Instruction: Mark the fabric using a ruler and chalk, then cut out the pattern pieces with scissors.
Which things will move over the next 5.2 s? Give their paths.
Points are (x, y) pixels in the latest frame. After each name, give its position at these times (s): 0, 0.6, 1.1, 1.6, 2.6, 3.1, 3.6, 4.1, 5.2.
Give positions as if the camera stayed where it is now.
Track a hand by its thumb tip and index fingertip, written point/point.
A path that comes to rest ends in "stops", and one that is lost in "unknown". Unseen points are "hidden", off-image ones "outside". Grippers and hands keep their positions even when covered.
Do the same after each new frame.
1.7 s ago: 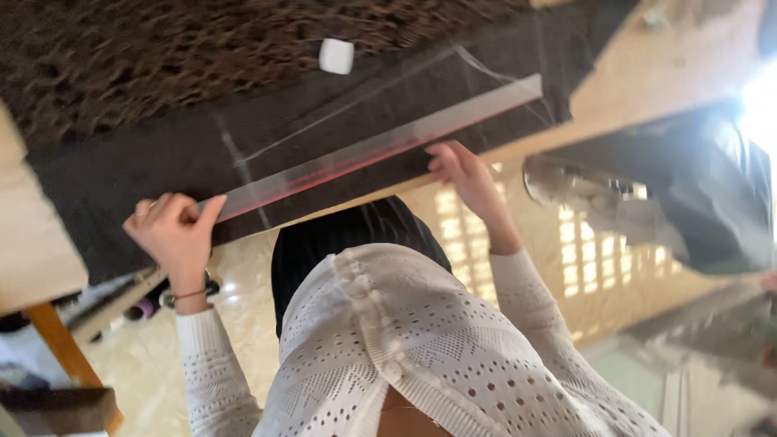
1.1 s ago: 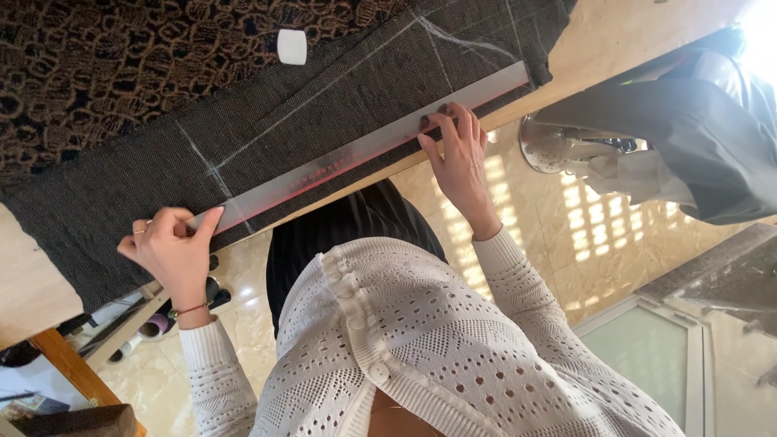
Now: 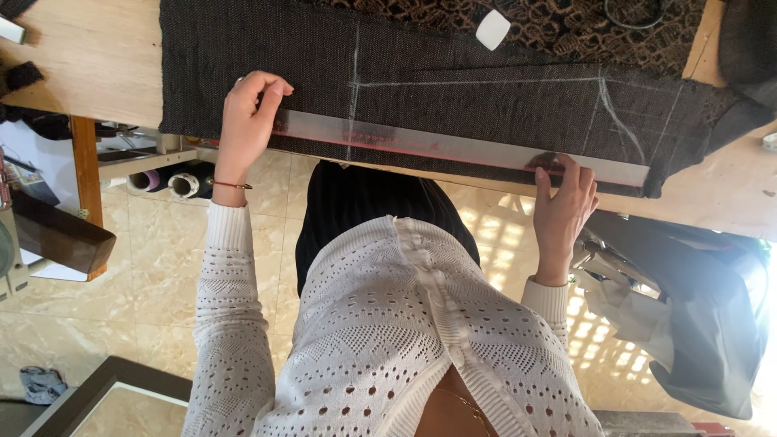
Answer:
clear ruler with red edge: (459, 148) (483, 201) (499, 194) (365, 49) (338, 111) (367, 132) (367, 135) (366, 132) (360, 100)
white tailor's chalk: (493, 29) (493, 29) (493, 29) (493, 29) (528, 106) (466, 111) (400, 117) (396, 116) (461, 178)
left hand: (284, 83)/(293, 91) (358, 120)/(357, 122) (447, 193)/(437, 167) (369, 60)/(352, 71) (336, 139)/(335, 132) (355, 173)/(350, 138) (357, 171)/(350, 137) (357, 174)/(350, 137) (336, 88)/(342, 77)
right hand: (539, 171)/(559, 159) (539, 238)/(566, 223) (549, 216)/(571, 207) (513, 128)/(524, 111) (522, 114)/(546, 108) (473, 117)/(481, 98) (402, 117)/(405, 107) (398, 118)/(400, 109) (466, 183)/(466, 178)

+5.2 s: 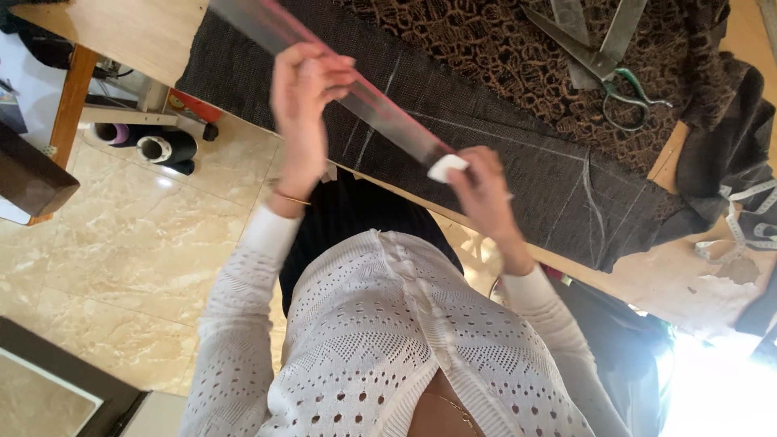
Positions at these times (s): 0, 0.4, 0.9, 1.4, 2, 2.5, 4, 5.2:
clear ruler with red edge: (340, 80) (308, 94) (340, 92) (333, 87) (321, 120) (302, 96) (312, 96) (316, 201)
white tailor's chalk: (447, 168) (480, 123) (400, 95) (359, 78) (480, 115) (431, 97) (433, 154) (420, 199)
left hand: (317, 68)/(322, 54) (283, 84)/(271, 82) (270, 56)/(259, 61) (272, 49)/(265, 59) (247, 99)/(241, 107) (248, 76)/(238, 83) (241, 71)/(235, 76) (301, 252)/(300, 232)
right hand: (450, 171)/(449, 165) (480, 130)/(484, 123) (405, 92)/(415, 103) (362, 78)/(371, 84) (478, 114)/(476, 111) (434, 94)/(440, 100) (432, 145)/(432, 151) (420, 193)/(418, 193)

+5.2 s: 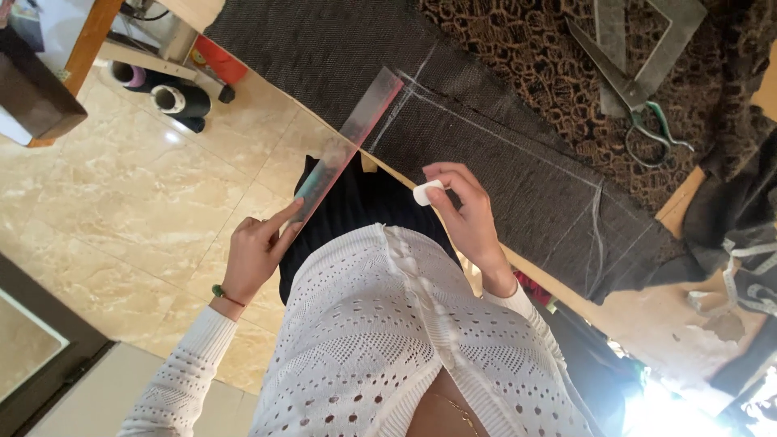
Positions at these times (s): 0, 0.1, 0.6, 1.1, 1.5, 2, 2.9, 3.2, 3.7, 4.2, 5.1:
clear ruler with red edge: (322, 176) (321, 178) (325, 176) (324, 176) (321, 181) (315, 189) (321, 170) (318, 171) (315, 171) (332, 59) (344, 70)
white tailor's chalk: (427, 192) (427, 188) (427, 186) (423, 185) (409, 151) (386, 118) (414, 76) (406, 78) (446, 96) (348, 183) (429, 101)
left hand: (298, 225)/(300, 204) (299, 225)/(302, 203) (303, 223)/(305, 202) (302, 225)/(304, 202) (299, 230)/(302, 208) (299, 235)/(300, 211) (335, 179)/(336, 150) (336, 178)/(337, 151) (334, 177)/(335, 149) (303, 10)/(289, 45) (300, 40)/(282, 42)
right hand: (429, 185)/(427, 186) (427, 182)/(425, 183) (429, 180)/(427, 183) (424, 179)/(423, 182) (408, 147)/(408, 151) (384, 116)/(388, 114) (414, 72)/(421, 84) (406, 74)/(416, 86) (433, 99)/(463, 121) (352, 182)/(348, 183) (428, 100)/(435, 105)

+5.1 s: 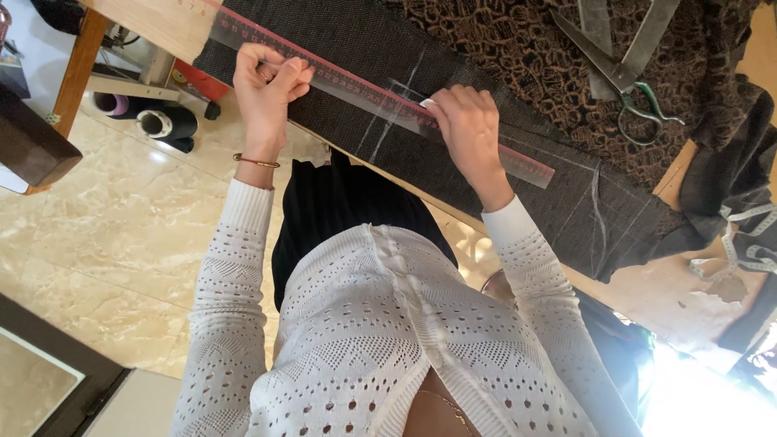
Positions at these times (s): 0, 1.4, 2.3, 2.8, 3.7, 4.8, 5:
clear ruler with red edge: (354, 91) (747, 205) (769, 134) stops
white tailor's chalk: (429, 104) (660, 117) hidden hidden hidden hidden hidden
green-handled scissors: (620, 79) (620, 79) (637, 83) (611, 173) (473, 229) (444, 175) (442, 155)
left hand: (296, 59)/(278, 62) (431, 147)/(431, 100) (391, 128)/(381, 94) (382, 156)/(386, 137) (416, 132)/(416, 119) (423, 128)/(423, 111) (424, 125)/(425, 109)
right hand: (427, 104)/(435, 108) (675, 110)/(674, 127) (653, 106)/(676, 70) (585, 181)/(595, 149) (493, 263)/(471, 226) (448, 203)/(437, 186) (447, 179)/(433, 164)

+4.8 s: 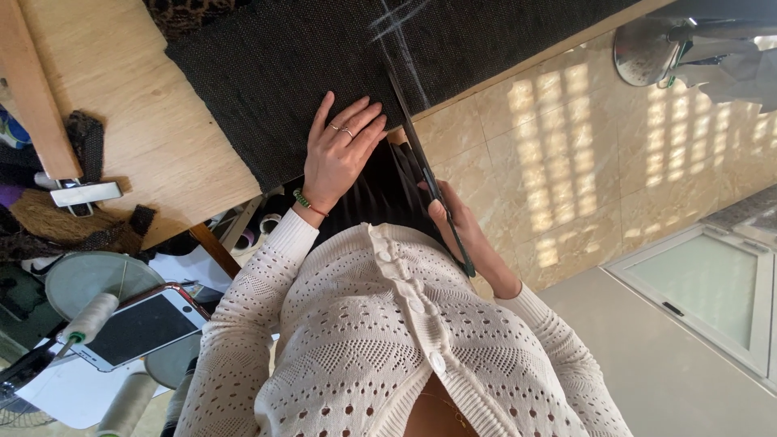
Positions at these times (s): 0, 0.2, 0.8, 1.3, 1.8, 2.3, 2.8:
green-handled scissors: (425, 170) (418, 151) (415, 141) (465, 161) (465, 197) (460, 185) (480, 169)
dark chalk-marked fabric: (461, 36) (461, 36) (461, 36) (466, 31) (433, 66) (432, 133) (426, 144)
left hand: (391, 127)/(387, 110) (390, 123)/(389, 107) (386, 124)/(382, 111) (313, 105)/(309, 92) (394, 144)/(371, 98) (380, 146)/(354, 123) (383, 120)/(357, 93)
right hand: (431, 199)/(420, 182) (422, 175)/(410, 160) (420, 163)/(409, 180) (475, 182)/(449, 186) (488, 231)/(451, 226) (461, 204)/(453, 183) (496, 183)/(477, 171)

